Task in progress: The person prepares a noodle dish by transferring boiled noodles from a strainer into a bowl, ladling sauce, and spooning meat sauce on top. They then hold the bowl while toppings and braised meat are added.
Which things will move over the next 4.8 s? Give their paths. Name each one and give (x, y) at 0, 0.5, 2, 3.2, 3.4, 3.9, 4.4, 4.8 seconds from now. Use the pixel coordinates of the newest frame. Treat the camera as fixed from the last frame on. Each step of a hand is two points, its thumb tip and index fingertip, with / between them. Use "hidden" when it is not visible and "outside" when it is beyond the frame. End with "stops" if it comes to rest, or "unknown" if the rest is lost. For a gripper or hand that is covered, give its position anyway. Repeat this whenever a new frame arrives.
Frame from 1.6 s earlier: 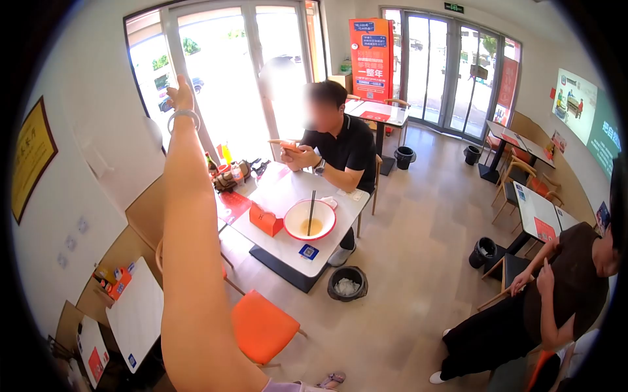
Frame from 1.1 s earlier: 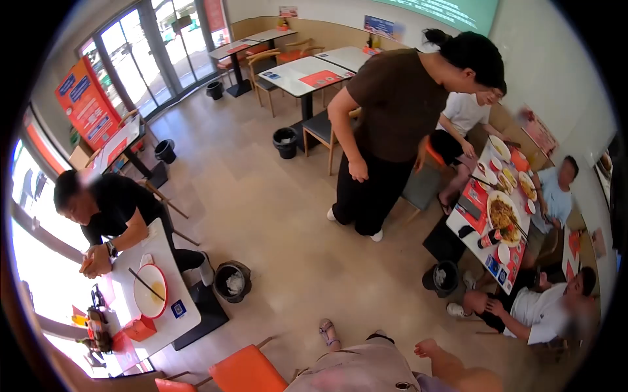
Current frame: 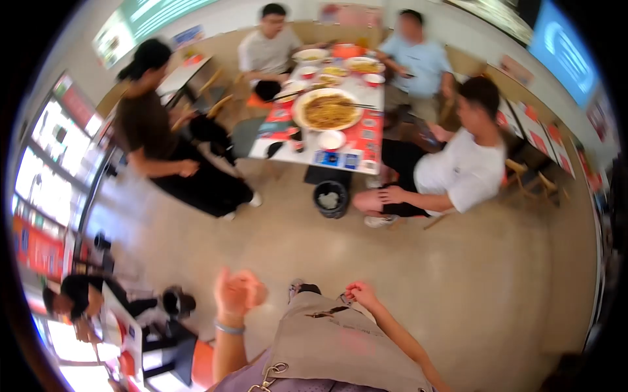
left hand: (217, 265)/(253, 282) (518, 256)/(509, 275) (568, 337)/(566, 338) (569, 357)/(568, 357) unknown
right hand: (351, 288)/(346, 287) (484, 328)/(484, 327) outside unknown

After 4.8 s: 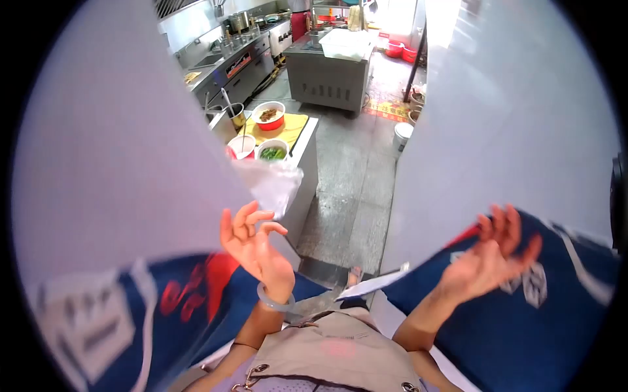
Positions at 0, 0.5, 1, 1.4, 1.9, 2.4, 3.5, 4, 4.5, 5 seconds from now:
bowl of noodles with meat sauce: (269, 116) (269, 116) (269, 116) (275, 119) (262, 81) (266, 50) (283, 31) (294, 27) (302, 33) (303, 32)
left hand: (263, 227)/(231, 204) (301, 113)/(294, 113) (276, 120)/(273, 125) (276, 119)/(272, 123) (264, 79)/(259, 83) (259, 54)/(257, 53) (276, 30)/(278, 31) (288, 24)/(291, 26) (298, 31)/(303, 33) (298, 31)/(304, 32)
right hand: (487, 226)/(523, 212) (414, 48)/(412, 43) (305, 79)/(303, 81) (272, 106)/(272, 109) (267, 80)/(269, 79) (275, 48)/(278, 48) (287, 32)/(287, 32) (302, 25)/(304, 25) (339, 37)/(345, 36) (337, 36)/(342, 35)

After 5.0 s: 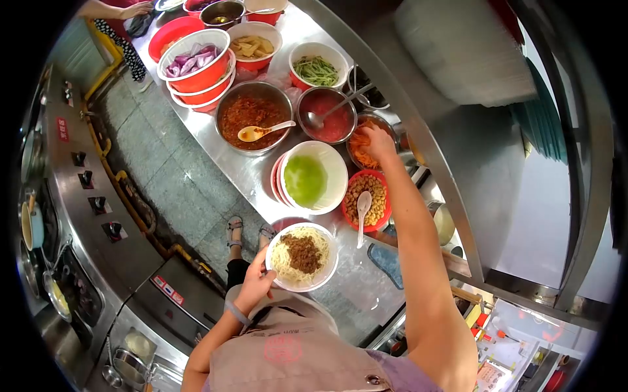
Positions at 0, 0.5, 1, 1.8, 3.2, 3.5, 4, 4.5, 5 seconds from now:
bowl of noodles with meat sauce: (302, 257) (306, 256) (306, 253) (317, 249) stops
pinch of shredded carrot: hidden (372, 134) (398, 133) (319, 258) (299, 260) stops
pinch of shredded cucumber: hidden hidden hidden hidden hidden hidden hidden (318, 67) (335, 57)
left hand: (274, 271)/(270, 241) (278, 269)/(274, 240) (278, 264)/(275, 234) (290, 256)/(289, 226) (291, 259)/(290, 229) stops
right hand: (363, 145)/(364, 126) (372, 138)/(374, 128) (395, 130)/(401, 127) (319, 263)/(324, 251) (340, 92)/(343, 90) (312, 69)/(320, 62) (313, 81)/(315, 68) (316, 70)/(317, 66) (330, 52)/(333, 49)

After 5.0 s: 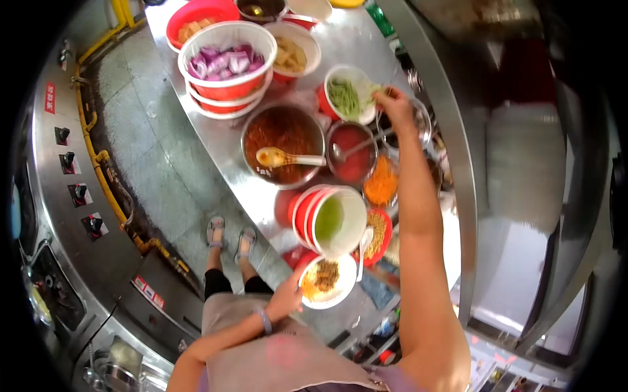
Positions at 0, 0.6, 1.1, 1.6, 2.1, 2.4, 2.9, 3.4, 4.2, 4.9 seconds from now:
pinch of shredded cucumber: (376, 95) (386, 265) (347, 276) (343, 272) (346, 278) (342, 277) (348, 274) (347, 275) (344, 283) (341, 282)
white plastic spoon: (364, 245) (364, 245) (364, 245) (364, 245) (364, 245) (375, 244) (362, 247) (365, 246) (349, 260) (367, 248)
spoonful of peanuts: hidden hidden hidden hidden hidden hidden (364, 241) (368, 241) (342, 261) (337, 259)
left hand: (302, 287)/(305, 261) (304, 283)/(307, 257) (306, 282)/(307, 256) (306, 282)/(308, 256) (306, 282)/(307, 255) (300, 281)/(304, 254) (309, 275)/(313, 247) (307, 276)/(312, 247) (307, 275)/(314, 250) (307, 274)/(309, 250)
right hand: (374, 89)/(376, 86) (387, 262)/(391, 257) (346, 281)/(354, 277) (348, 281)/(354, 276) (366, 276)/(368, 276) (367, 266)/(371, 264) (364, 267)/(365, 265) (369, 272)/(366, 269) (358, 289)/(361, 286) (366, 273)/(361, 272)

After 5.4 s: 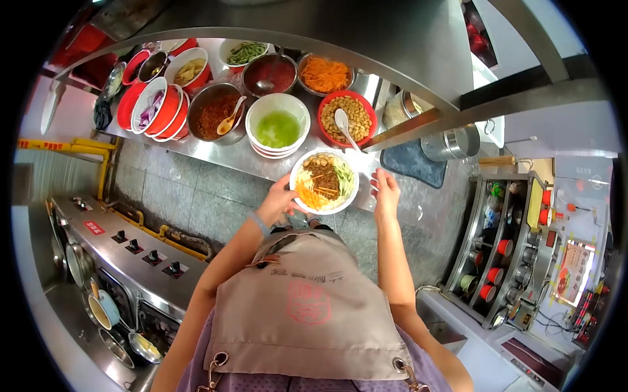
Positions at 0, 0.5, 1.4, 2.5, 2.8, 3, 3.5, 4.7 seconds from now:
bowl of noodles with meat sauce: (324, 181) (314, 197) (308, 196) (332, 205) (376, 207) (406, 212) (456, 223) (516, 202)
pinch of shredded carrot: (309, 196) (302, 212) (299, 213) (324, 223) (367, 226) (402, 231) (447, 237) (513, 206)
pinch of shredded cucumber: (344, 178) (337, 194) (329, 190) (355, 200) (394, 200) (422, 203) (469, 221) (519, 205)
spoonful of peanuts: (322, 161) (312, 175) (303, 173) (328, 183) (373, 187) (403, 194) (458, 206) (519, 191)
left hand: (297, 191)/(295, 171) (286, 209)/(286, 186) (283, 209)/(281, 187) (307, 219)/(303, 195) (357, 227)/(347, 206) (394, 232)/(385, 214) (444, 232)/(436, 217) (514, 201)/(513, 193)
right hand: (381, 168)/(377, 168) (399, 217)/(392, 220) (314, 231)/(318, 224) (356, 226)/(358, 220) (423, 230)/(428, 231) (463, 233)/(462, 240) (481, 260)/(479, 268) (517, 240)/(516, 238)

